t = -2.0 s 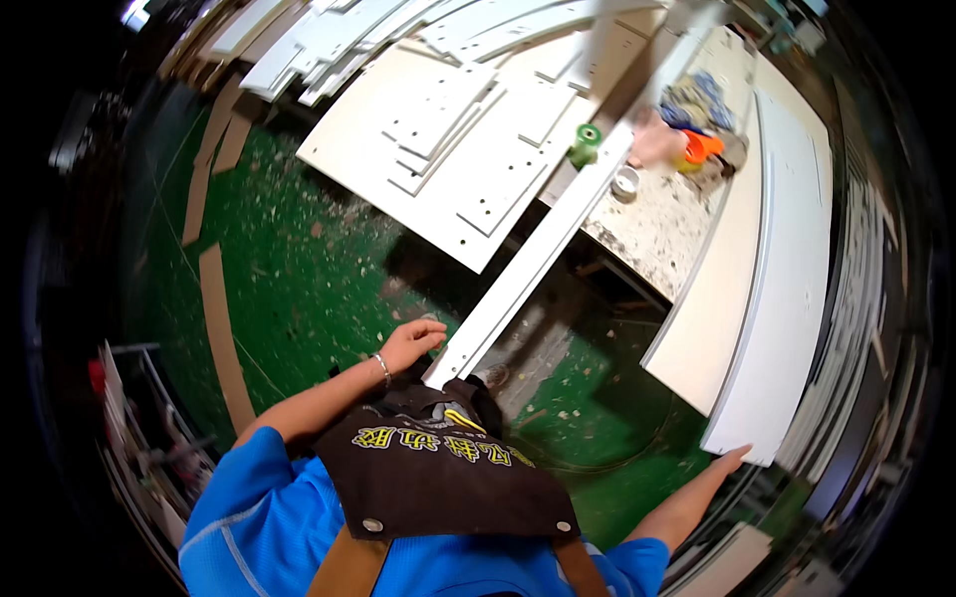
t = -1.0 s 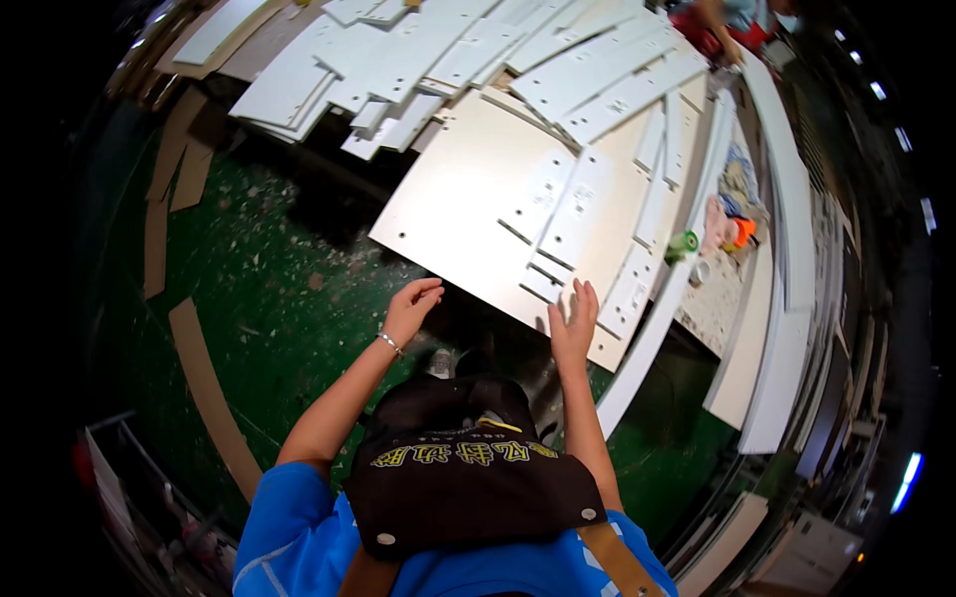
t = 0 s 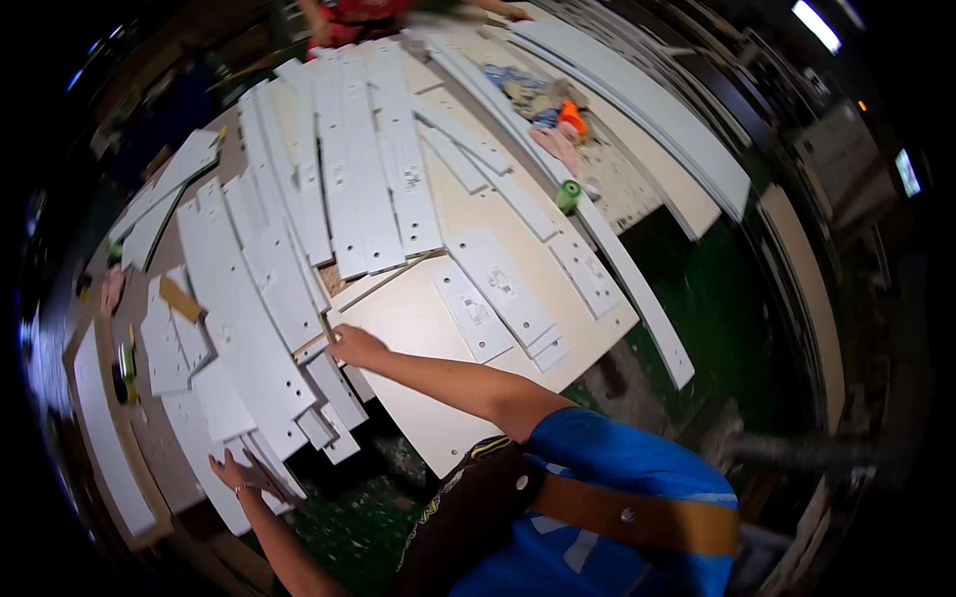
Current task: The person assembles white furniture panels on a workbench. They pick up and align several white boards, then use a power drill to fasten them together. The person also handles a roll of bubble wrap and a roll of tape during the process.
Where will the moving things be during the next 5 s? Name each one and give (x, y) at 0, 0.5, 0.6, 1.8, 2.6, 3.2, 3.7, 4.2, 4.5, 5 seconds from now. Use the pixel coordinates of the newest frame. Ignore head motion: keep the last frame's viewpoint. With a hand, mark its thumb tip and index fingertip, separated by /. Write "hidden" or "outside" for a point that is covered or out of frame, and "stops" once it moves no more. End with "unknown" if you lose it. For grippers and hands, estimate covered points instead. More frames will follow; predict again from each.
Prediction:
small white drilled panel: (284, 291) (285, 298) (304, 305) (491, 113) (486, 107) (486, 107) hidden hidden hidden hidden
square white panel: (220, 403) (225, 395) (235, 390) (208, 405) (179, 450) (432, 190) (439, 194) (367, 212) stops
short white labelled slat: (497, 281) (497, 281) (497, 281) (497, 281) (497, 281) (497, 281) (497, 281) (497, 281) (487, 271) (488, 131)
left hand: (223, 449)/(210, 454) (216, 420)/(221, 421) (219, 412)/(228, 412) (194, 442)/(197, 448) (189, 507)/(199, 505) (310, 387)/(327, 369) (372, 392)/(381, 382) (406, 371)/(413, 366) (425, 359)/(430, 355) (416, 368)/(419, 360)
right hand: (327, 351)/(334, 337) (316, 352)/(326, 348) (339, 354)/(344, 349) (501, 131)/(496, 134) (402, 315)/(397, 303) (462, 243)/(457, 240) (471, 238)/(468, 235) (467, 229)/(475, 191) (509, 321)/(521, 270) (479, 147)/(504, 136)

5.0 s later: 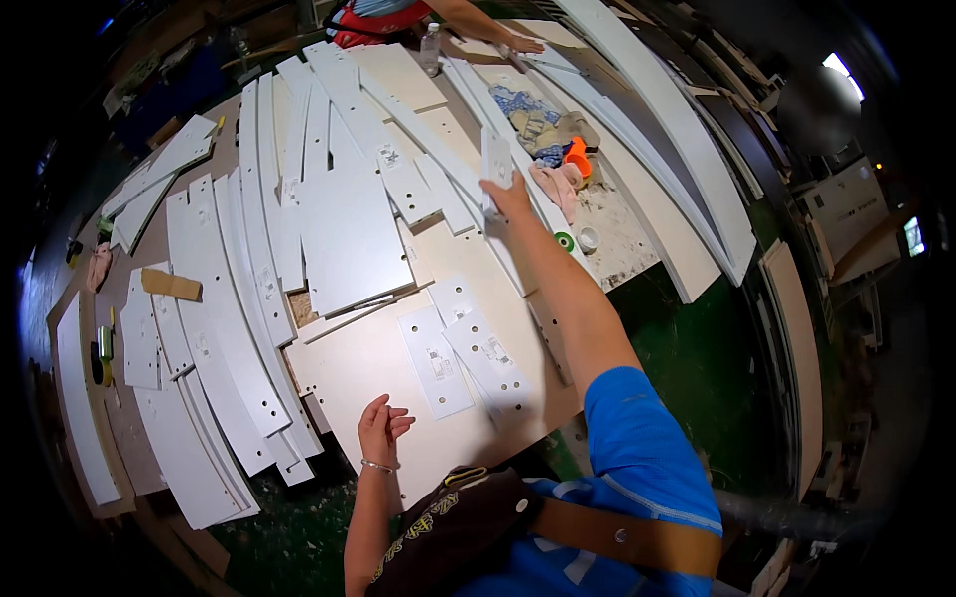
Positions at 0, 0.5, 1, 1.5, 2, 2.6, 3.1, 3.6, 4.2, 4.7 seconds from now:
short white labelled slat: (496, 169) (448, 141) (448, 141) (448, 141) hidden hidden hidden hidden hidden hidden
left hand: (383, 406)/(387, 397) (389, 405)/(395, 395) (233, 454)/(222, 451) (239, 462)/(210, 463) (230, 461)/(206, 458) (226, 463)/(203, 460) (227, 461)/(205, 462) (236, 459)/(210, 462) (221, 496)/(202, 500) (194, 491)/(190, 490)
right hand: (483, 184)/(513, 174) (488, 246)/(492, 225) (479, 341)/(477, 317) (443, 389)/(435, 370) (422, 413)/(414, 399) (417, 417)/(409, 404) (416, 412)/(407, 400) (426, 413)/(418, 402) (385, 410)/(376, 396) (264, 498)/(246, 473)

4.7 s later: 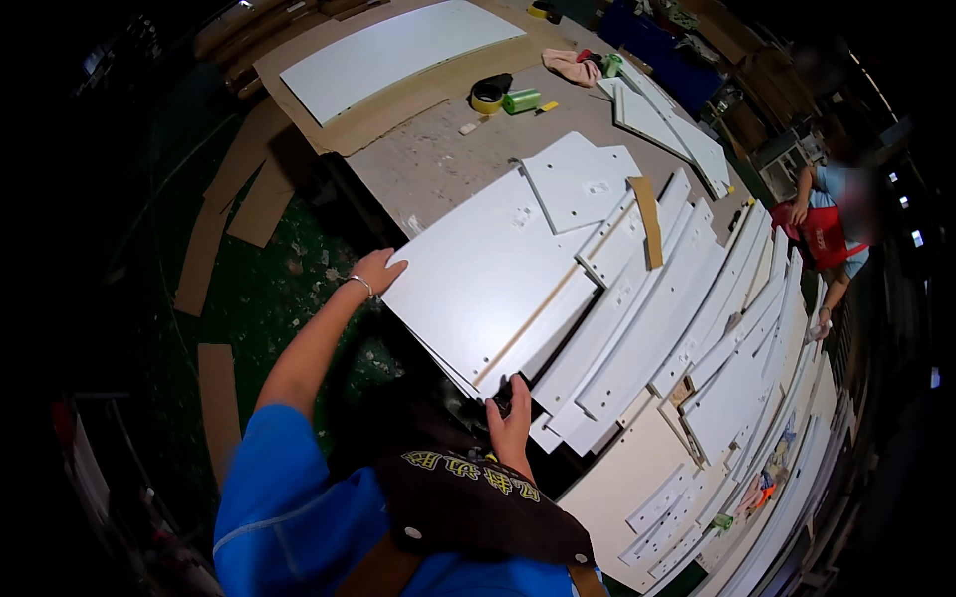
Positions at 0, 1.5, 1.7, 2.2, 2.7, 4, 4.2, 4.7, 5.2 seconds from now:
white grooved panel: (485, 276) (499, 227) (508, 232) (561, 264) (561, 289) (630, 332) stops
small square white panel with holes: (577, 182) (577, 182) (577, 182) (577, 182) (603, 196) (637, 224) stops
large white grooved panel: (545, 331) (531, 294) (543, 305) (568, 307) (484, 230) (510, 246) (502, 213) (531, 200) (549, 282)
left hand: (405, 265)/(391, 250) (408, 223)/(395, 243) (402, 220)/(402, 229) (414, 269)/(403, 285) (403, 288)/(399, 262) (379, 237)/(366, 245) (363, 224)/(351, 229) (408, 265)/(401, 245) (429, 303)/(429, 277)
right hand: (491, 401)/(516, 377) (474, 373)/(514, 359) (476, 371)/(510, 358) (500, 337)/(497, 337) (574, 395)/(572, 396) (457, 357)/(470, 335) (450, 352)/(463, 327) (452, 303)/(465, 293) (554, 364)/(567, 350)

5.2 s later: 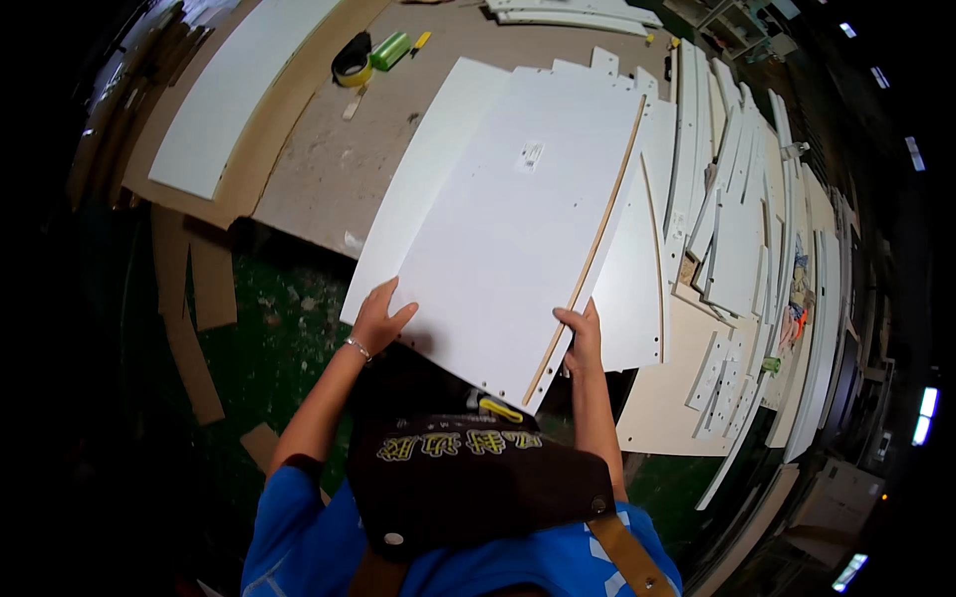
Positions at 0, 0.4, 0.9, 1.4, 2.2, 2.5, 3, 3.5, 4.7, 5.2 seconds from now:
square white panel: (735, 258) (735, 258) (735, 258) (735, 258) (735, 258) (735, 258) (735, 258) (735, 258) (736, 263) (829, 353)
large white grooved panel: (515, 231) (553, 263) (683, 399) (725, 505) (765, 499) (773, 474) (805, 403) (825, 340) (827, 315) (827, 315)
left hand: (410, 309)/(396, 283) (435, 275)/(457, 293) (595, 393)/(600, 390) (688, 472)/(681, 478) (746, 492)/(738, 500) (760, 475)/(749, 480) (796, 414)/(792, 411) (799, 391)/(799, 376) (698, 269)/(698, 272) (788, 367)/(782, 362)
right hand: (560, 314)/(565, 289) (572, 380)/(579, 346) (649, 525)/(662, 499) (687, 570)/(694, 554) (735, 537)/(735, 532) (761, 505)/(761, 499) (806, 431)/(804, 428) (818, 382)/(824, 375) (799, 411)/(805, 401) (815, 396)/(814, 375)

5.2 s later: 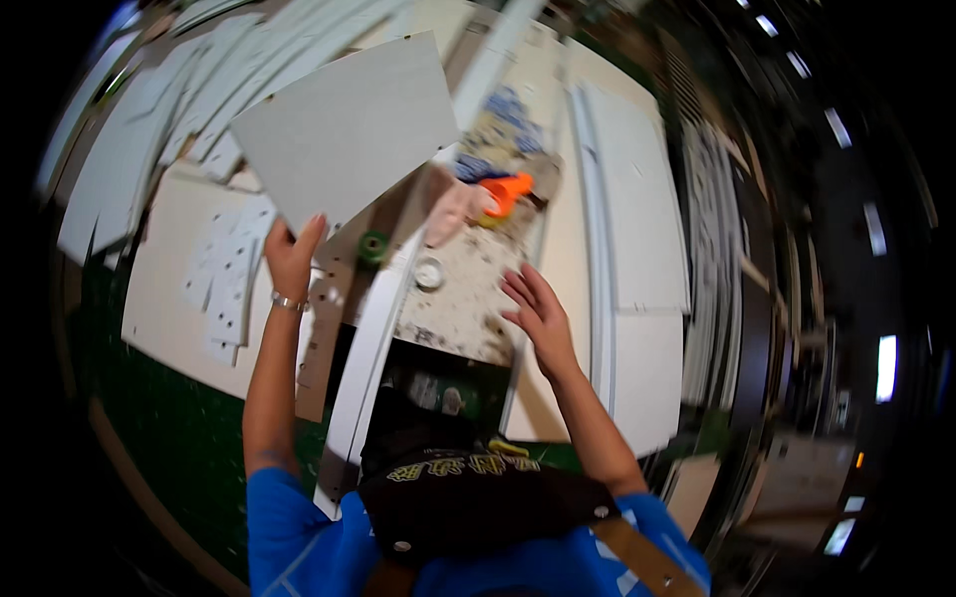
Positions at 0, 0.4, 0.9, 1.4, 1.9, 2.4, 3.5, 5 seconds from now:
square white panel: (347, 131) (638, 387) (641, 355) (629, 344) (624, 352) (643, 352) stops
short white slats with holes: (236, 276) (236, 276) (236, 276) (236, 276) (236, 276) (236, 276) (233, 276) (609, 438)
left hand: (321, 216)/(316, 214) (545, 365)/(578, 360) (559, 397)/(569, 362) (605, 329)/(579, 304) (612, 318)/(588, 291) (292, 347)/(259, 331) (251, 319)/(220, 288) (562, 474)/(598, 440)
right hand: (516, 306)/(525, 265) (634, 398)/(624, 377) (645, 379)/(634, 367) (682, 303)/(690, 299) (676, 291)/(669, 292) (665, 395)/(679, 388) (588, 395)/(615, 381) (590, 444)/(603, 424)

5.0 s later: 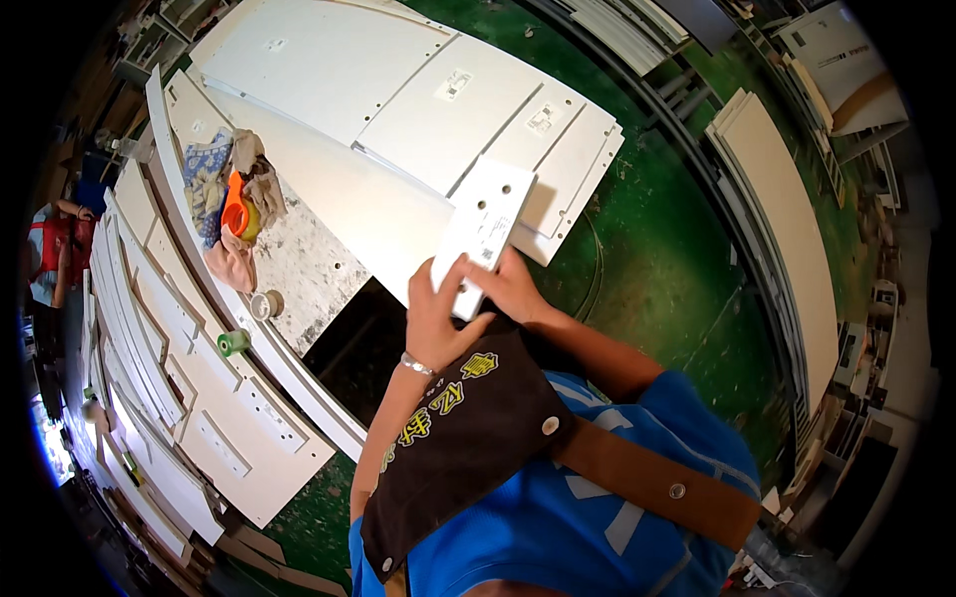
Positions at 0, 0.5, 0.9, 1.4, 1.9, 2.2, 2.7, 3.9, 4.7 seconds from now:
short white slats with holes: (481, 236) (562, 175) (537, 161) (537, 161) (537, 161) (537, 161) (537, 161) hidden hidden
left hand: (483, 316)/(460, 258) (359, 351)/(330, 335) (284, 426)/(257, 438) (253, 453)/(240, 459) (374, 506)/(357, 509) (413, 537)/(399, 540) (441, 571)/(434, 572) (290, 588)/(283, 585) (221, 527)/(223, 523)
right hand: (465, 265)/(471, 224) (552, 192)/(578, 178) (534, 186)/(538, 153) (428, 339)/(416, 326) (412, 432)/(399, 429) (410, 504)/(399, 503) (417, 584)/(411, 586) (244, 523)/(245, 510) (236, 519)/(243, 513)

